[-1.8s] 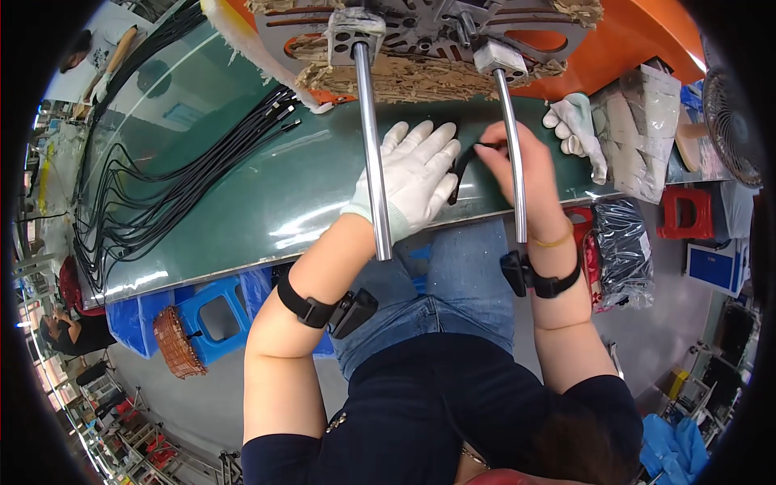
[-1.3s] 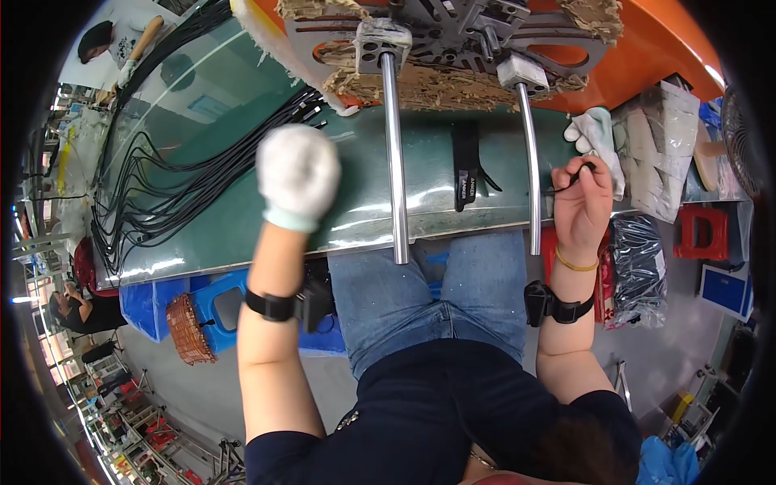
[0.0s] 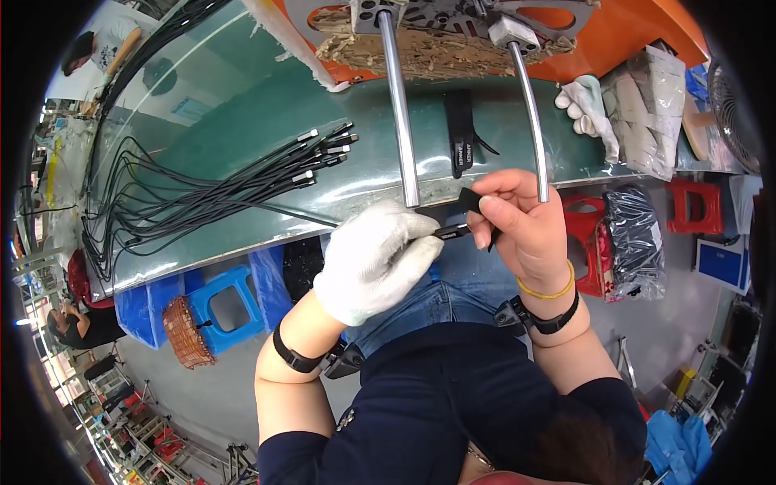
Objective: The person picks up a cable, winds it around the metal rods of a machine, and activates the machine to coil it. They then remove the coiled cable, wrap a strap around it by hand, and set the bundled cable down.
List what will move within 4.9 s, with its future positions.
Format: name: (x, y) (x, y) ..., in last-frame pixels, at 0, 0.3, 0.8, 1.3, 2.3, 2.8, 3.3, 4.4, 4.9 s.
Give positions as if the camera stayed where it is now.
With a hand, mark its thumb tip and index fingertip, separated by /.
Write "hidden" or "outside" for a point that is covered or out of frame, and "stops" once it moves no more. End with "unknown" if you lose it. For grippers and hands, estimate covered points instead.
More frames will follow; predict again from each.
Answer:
black USB cable: (318, 219) (322, 223) (290, 246) (434, 20) (456, 65) (446, 84) (444, 96) (450, 241) (453, 239)
black velcro strap: (475, 209) (483, 213) (507, 116) (521, 24) hidden hidden hidden (490, 252) (479, 284)
left hand: (430, 243)/(427, 231) (437, 245)/(432, 232) (456, 293)/(457, 259) (389, 44)/(381, 17) (462, 159)/(485, 127) (504, 124)/(505, 95) (466, 79)/(476, 75) (470, 296)/(463, 292) (461, 279)/(447, 289)
right hand: (486, 208)/(473, 187) (493, 224)/(484, 198) (476, 292)/(463, 274) (531, 31)/(522, 14) (550, 138)/(541, 109) (519, 153)/(517, 138) (526, 107)/(516, 95) (478, 262)/(481, 245) (496, 326)/(486, 314)

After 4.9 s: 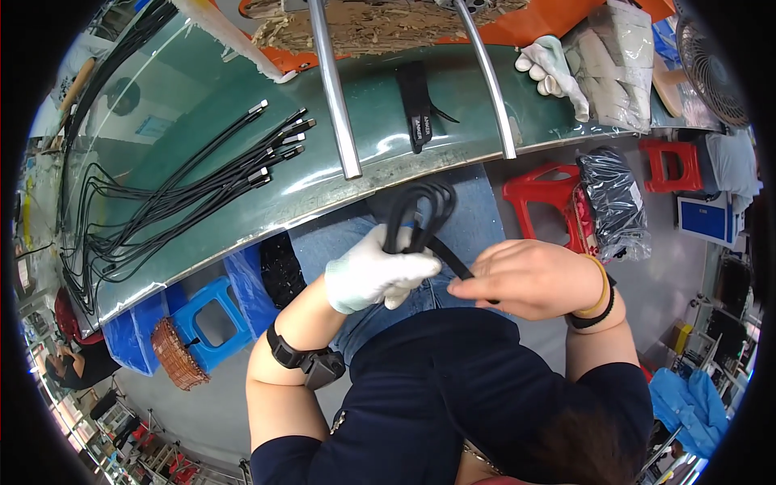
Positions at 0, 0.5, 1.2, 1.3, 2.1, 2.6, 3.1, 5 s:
black USB cable: (418, 218) (473, 270) (395, 239) (372, 261) hidden hidden hidden hidden
black USB cable: hidden hidden hidden hidden hidden hidden (172, 193) (405, 10)
black velcro strap: (453, 262) (437, 271) hidden hidden hidden hidden hidden hidden
black velcro strap: hidden hidden hidden hidden (422, 82) (567, 139) (482, 185) (476, 8)
left hand: (433, 259)/(420, 272) (463, 314)/(450, 301) (398, 235)/(383, 232) (376, 249)/(362, 246) (404, 125)/(411, 98) (384, 120)/(384, 94) (266, 137)/(257, 125) (381, 34)/(377, 3)
right hand: (478, 304)/(465, 292) (456, 259)/(445, 250) (402, 256)/(397, 248) (386, 281)/(381, 275) (425, 85)/(423, 66) (573, 126)/(581, 107) (483, 176)/(485, 152) (490, 25)/(482, 4)

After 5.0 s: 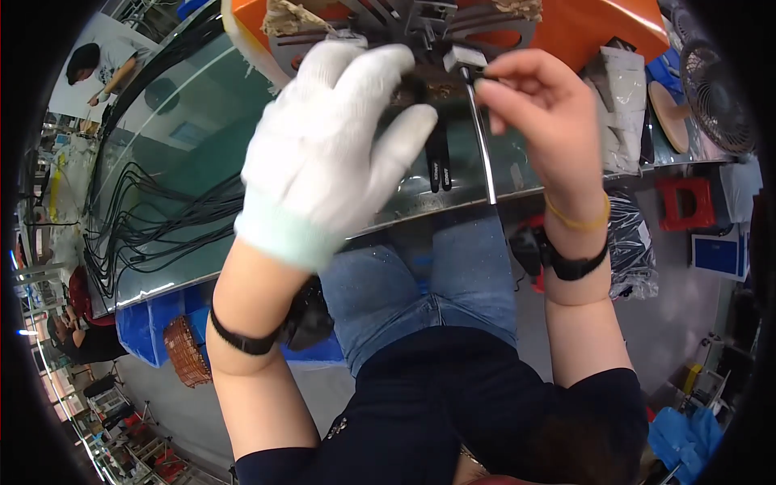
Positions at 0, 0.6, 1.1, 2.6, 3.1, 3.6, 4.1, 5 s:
black USB cable: (418, 80) (307, 105) (416, 89) (423, 288) (416, 255) (391, 235) (465, 304) (402, 251)
black velcro strap: (475, 75) hidden hidden (421, 228) (427, 247) (432, 267) (439, 279) hidden
left hand: (399, 101)/(397, 76) (240, 148)/(238, 126) (368, 153)/(398, 128) (449, 297)/(454, 279) (437, 310)/(428, 311) (411, 265)/(402, 278) (451, 328)/(447, 317) (392, 270)/(384, 258)
right hand: (485, 90)/(481, 71) (558, 79)/(560, 69) (549, 129)/(550, 114) (417, 314)/(417, 292) (425, 231)/(426, 232) (455, 303)/(444, 291) (442, 298)/(426, 292) (400, 271)/(402, 271)

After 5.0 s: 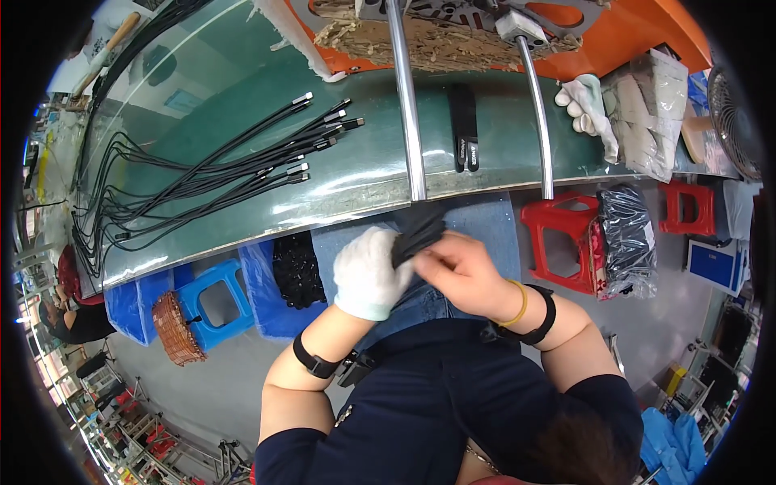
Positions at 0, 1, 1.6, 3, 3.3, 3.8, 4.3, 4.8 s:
black USB cable: hidden hidden (223, 176) (344, 207) (343, 210) (328, 213) (509, 145) (424, 33)
black velcro strap: (470, 130) (473, 133) (553, 127) (507, 226) (508, 223) (478, 273) (507, 135) (514, 24)
left hand: (404, 252)/(396, 239) (455, 139)/(460, 108) (311, 146)/(308, 134) (458, 243)/(457, 223) (456, 243)/(455, 224) (436, 245)/(441, 227) (483, 179)/(459, 142) (359, 59)/(357, 42)
right hand: (417, 257)/(419, 256) (478, 111)/(481, 101) (569, 107)/(562, 88) (507, 229)/(500, 202) (508, 226)/(503, 200) (470, 289)/(465, 256) (522, 195)/(531, 156) (512, 33)/(513, 20)

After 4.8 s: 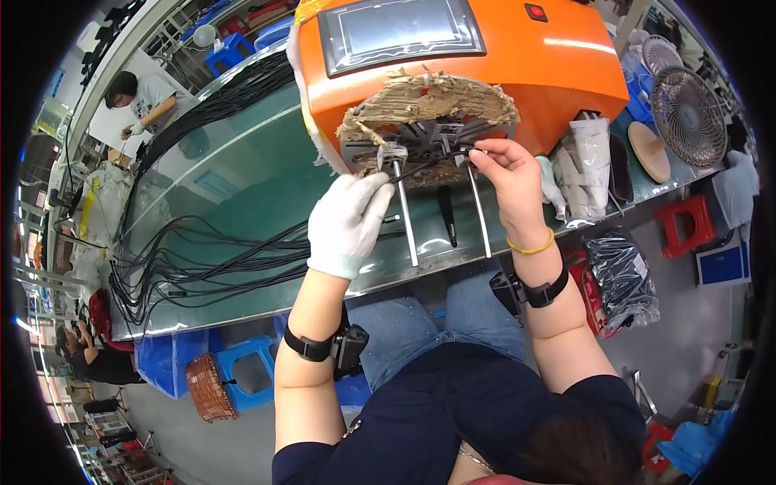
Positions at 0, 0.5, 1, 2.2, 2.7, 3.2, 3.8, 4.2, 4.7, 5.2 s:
black USB cable: (418, 169) (369, 195) (442, 181) (442, 226) (447, 251) (452, 280) (443, 276) (456, 288) (472, 304) (434, 286)
black velcro strap: (470, 149) hidden hidden hidden hidden hidden (469, 307) hidden hidden hidden
left hand: (384, 189)/(382, 179) (299, 232)/(300, 220) (423, 220)/(435, 207) (429, 224)/(440, 202) (443, 338)/(450, 311) (465, 313)/(442, 317) (445, 296)/(430, 305) (456, 332)/(453, 322) (461, 335)/(482, 314) (432, 252)/(427, 256)
right hand: (470, 155)/(471, 144) (541, 182)/(542, 175) (485, 225)/(478, 209) (468, 229)/(464, 215) (440, 334)/(437, 316) (478, 287)/(480, 263) (485, 357)/(472, 342) (484, 361)/(487, 351) (476, 306)/(463, 294) (436, 307)/(439, 291)

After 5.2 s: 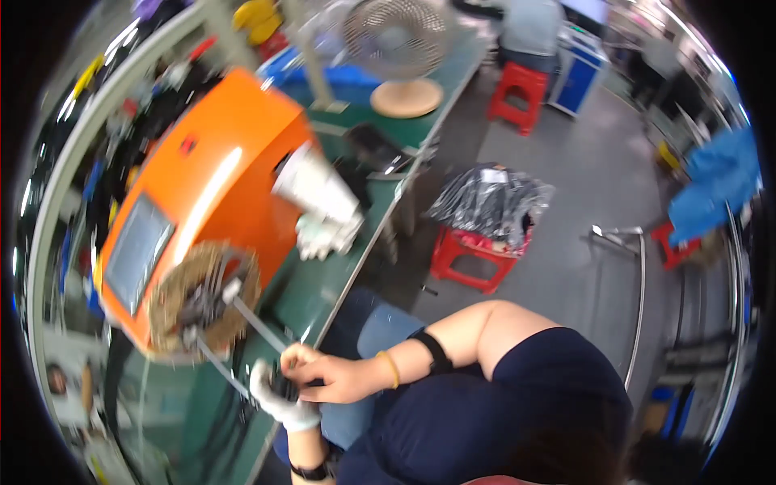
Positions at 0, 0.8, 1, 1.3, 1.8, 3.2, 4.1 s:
black USB cable: hidden hidden hidden hidden (210, 425) (256, 388) (207, 360)
black velcro strap: hidden hidden (292, 312) (304, 319) (329, 262) (274, 371) hidden
left hand: (270, 365)/(271, 369) (323, 423)/(311, 413) (296, 351)/(281, 334) (303, 330)/(290, 314) (230, 387)/(222, 380) (266, 381)/(259, 371) (203, 392)/(193, 385)
right hand: (298, 399)/(292, 387) (279, 305)/(278, 299) (288, 307)/(284, 300) (310, 270)/(307, 268) (337, 254)/(325, 240) (272, 375)/(253, 371) (280, 232)/(275, 238)

